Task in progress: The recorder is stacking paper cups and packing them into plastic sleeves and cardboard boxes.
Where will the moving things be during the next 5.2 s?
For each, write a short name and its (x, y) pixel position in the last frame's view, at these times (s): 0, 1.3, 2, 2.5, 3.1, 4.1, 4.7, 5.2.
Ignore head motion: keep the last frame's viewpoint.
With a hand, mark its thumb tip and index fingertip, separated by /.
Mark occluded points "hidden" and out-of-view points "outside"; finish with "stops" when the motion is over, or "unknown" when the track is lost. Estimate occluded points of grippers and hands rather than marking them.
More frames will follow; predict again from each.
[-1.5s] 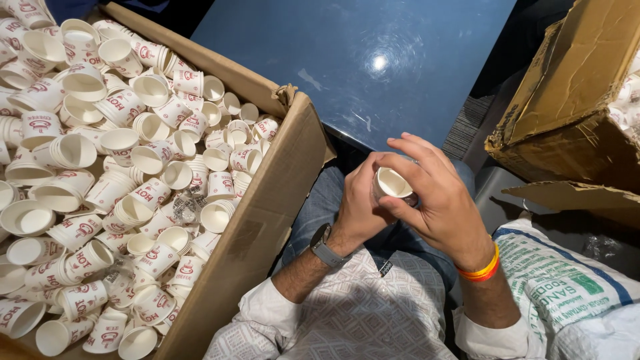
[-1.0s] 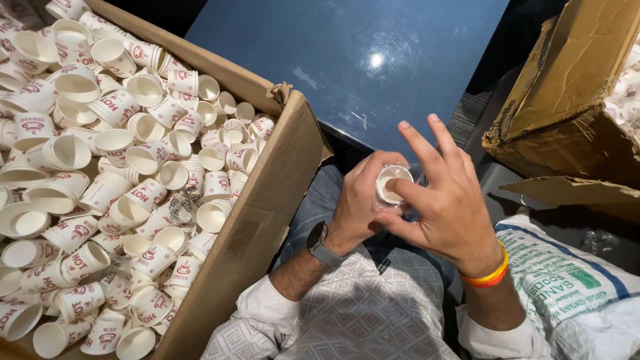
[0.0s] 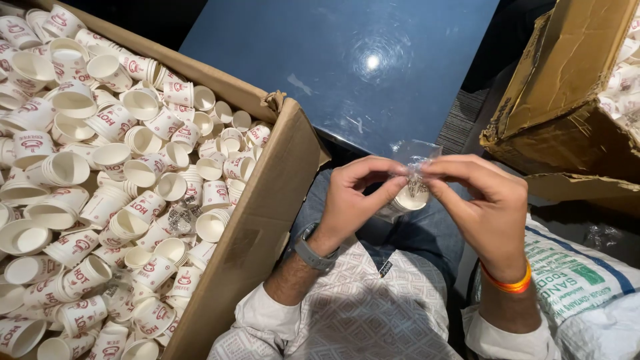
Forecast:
stack of paper cups in a clear plastic sleeve: (411, 188) (404, 181) outside stops
unwrapped stack of small paper cups: hidden hidden hidden hidden hidden hidden (220, 197) (206, 179)
left hand: (400, 184)/(404, 169) (373, 149)/(370, 150) (386, 117)/(373, 132) (384, 119)/(371, 134) (378, 124)/(370, 133) stops
right hand: (427, 178)/(428, 165) (398, 186)/(403, 150) outside (396, 3)/outside (362, 89)/(368, 74) (207, 205)/(197, 175) (241, 208)/(212, 194) (218, 187)/(201, 172)

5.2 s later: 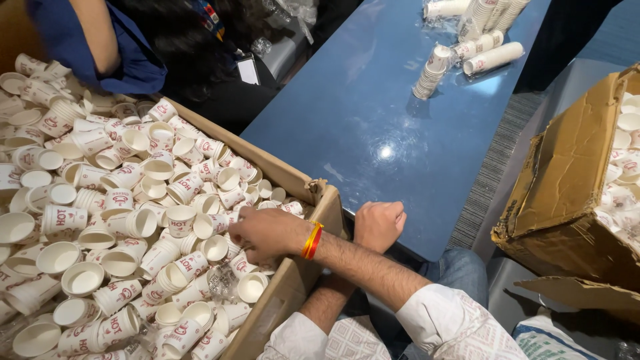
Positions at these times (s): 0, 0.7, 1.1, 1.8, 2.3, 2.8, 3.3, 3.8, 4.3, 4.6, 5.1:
unwrapped stack of small paper cups: (244, 250) (233, 219) (415, 186) (411, 196) (418, 205) (414, 207) (410, 209) (412, 207) (427, 205) stops
small white paper cup with red print: hidden hidden hidden hidden hidden hidden hidden (270, 206) (457, 189) (445, 194) hidden
left hand: (403, 210)/(392, 219) (402, 210)/(391, 220) (389, 200)/(385, 176) (413, 192)/(412, 175) (424, 212)/(429, 194) (420, 208)/(412, 184) (415, 208)/(395, 168) (431, 211)/(410, 164) (436, 218)/(434, 172) (438, 220)/(431, 174) (440, 236)/(436, 180)
right hand: (252, 257)/(239, 241) (223, 233)/(218, 216) (415, 170)/(421, 163) (414, 204)/(449, 167) (436, 203)/(448, 183) (339, 188)/(342, 181) (240, 250)/(230, 228) (284, 208)/(290, 194) (452, 201)/(454, 178) (441, 201)/(449, 184) (423, 211)/(457, 177)

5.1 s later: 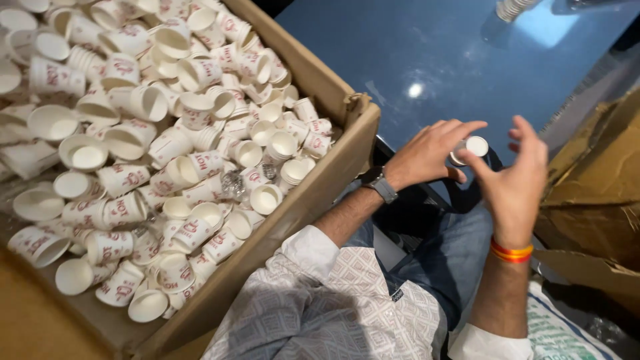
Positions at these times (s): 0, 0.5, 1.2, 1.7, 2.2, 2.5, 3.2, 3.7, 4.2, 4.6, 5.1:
unwrapped stack of small paper cups: (468, 151) (472, 153) (462, 142) (469, 145) (477, 149) (475, 148) (463, 139) (473, 135) (477, 129) (456, 128) (450, 121)
small white paper cup with red print: hidden hidden (284, 126) (422, 119) (491, 147) (489, 146) hidden hidden hidden hidden hidden
small white paper cup with red print: hidden hidden hidden hidden hidden hidden (286, 112) (495, 108) hidden hidden hidden
white paper cup with red print: hidden hidden hidden hidden hidden hidden hidden hidden hidden (139, 113) (305, 96)
left hand: (467, 184)/(486, 121) (462, 163)/(469, 110) (468, 167)/(475, 110) (473, 157)/(473, 135) (475, 165)/(493, 125) (483, 165)/(493, 131) (464, 161)/(463, 134) (476, 157)/(467, 133) (475, 152)/(462, 126) (460, 149)/(452, 124) (425, 128)/(421, 95)
right hand: (462, 152)/(518, 120) (275, 166)/(274, 149) (304, 138)/(291, 116) (429, 134)/(430, 99) (500, 161)/(499, 144) (495, 158)/(492, 148) (303, 122)/(304, 123) (483, 113)/(513, 104) (441, 121)/(458, 96) (139, 126)/(128, 103) (308, 123)/(307, 73)

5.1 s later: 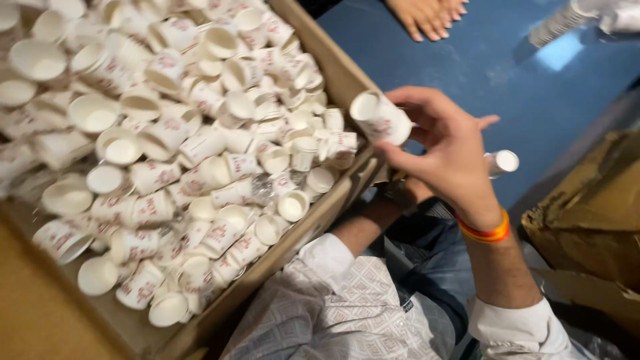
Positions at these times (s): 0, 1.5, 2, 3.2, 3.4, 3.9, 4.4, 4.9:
unwrapped stack of small paper cups: (500, 162) (542, 188) (542, 188) (533, 172) (537, 177) (538, 176) (539, 174) (524, 165)
white paper cup with red print: (381, 118) (453, 174) (424, 195) hidden hidden hidden hidden hidden
small white paper cup with red print: hidden hidden hidden hidden (330, 161) (534, 156) (548, 173) hidden
left hand: (474, 164)/(474, 131) (459, 166)/(458, 152) (449, 195)/(448, 191) (529, 191)/(533, 156) (521, 187)/(523, 155) (515, 190)/(520, 164) (513, 189)/(520, 163) (519, 184)/(524, 155)
right hand: (378, 145)/(388, 95) (496, 205)/(548, 179) (409, 221)/(419, 195) (325, 160)/(326, 138) (337, 168)/(329, 148) (493, 149)/(518, 126) (525, 159)/(537, 151) (486, 145)/(511, 124)

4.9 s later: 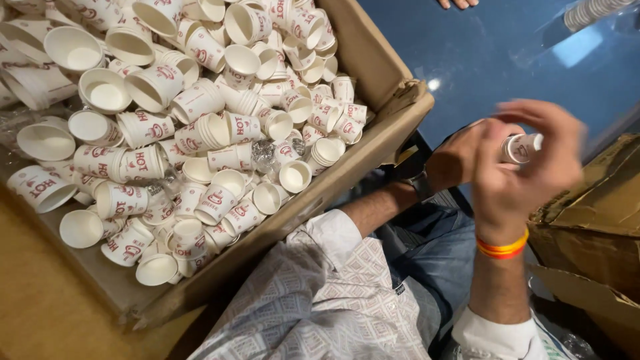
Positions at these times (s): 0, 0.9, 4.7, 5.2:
unwrapped stack of small paper cups: (520, 149) (523, 165) (533, 166) (532, 170)
left hand: (513, 169)/(522, 138) (521, 189)/(529, 154) (527, 185)/(538, 152) (533, 188)/(539, 158)
right hand: (485, 122)/(515, 99) outside/(628, 158) (510, 225)/(539, 239) (413, 205)/(421, 199)

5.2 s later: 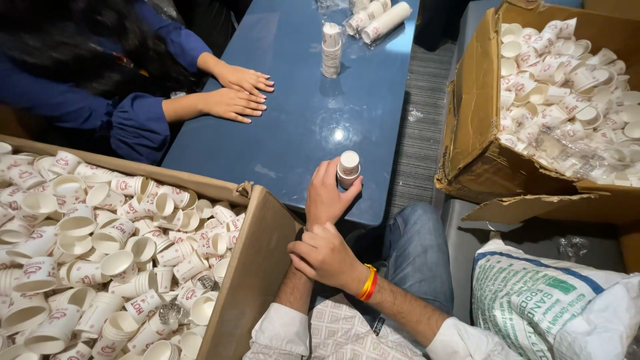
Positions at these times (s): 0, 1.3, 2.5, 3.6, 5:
unwrapped stack of small paper cups: (348, 170) (344, 169) (338, 166) (336, 180) (319, 172)
small white paper cup with red print: hidden hidden hidden (341, 158) (326, 160)
left hand: (361, 179)/(345, 160) (356, 180)/(339, 161) (344, 179)/(332, 164) (344, 194)/(323, 167) unknown
right hand: (293, 259)/(293, 251) (198, 235)/(185, 221) (240, 201)/(241, 185) (329, 163)/(345, 148) (98, 266)/(76, 248)

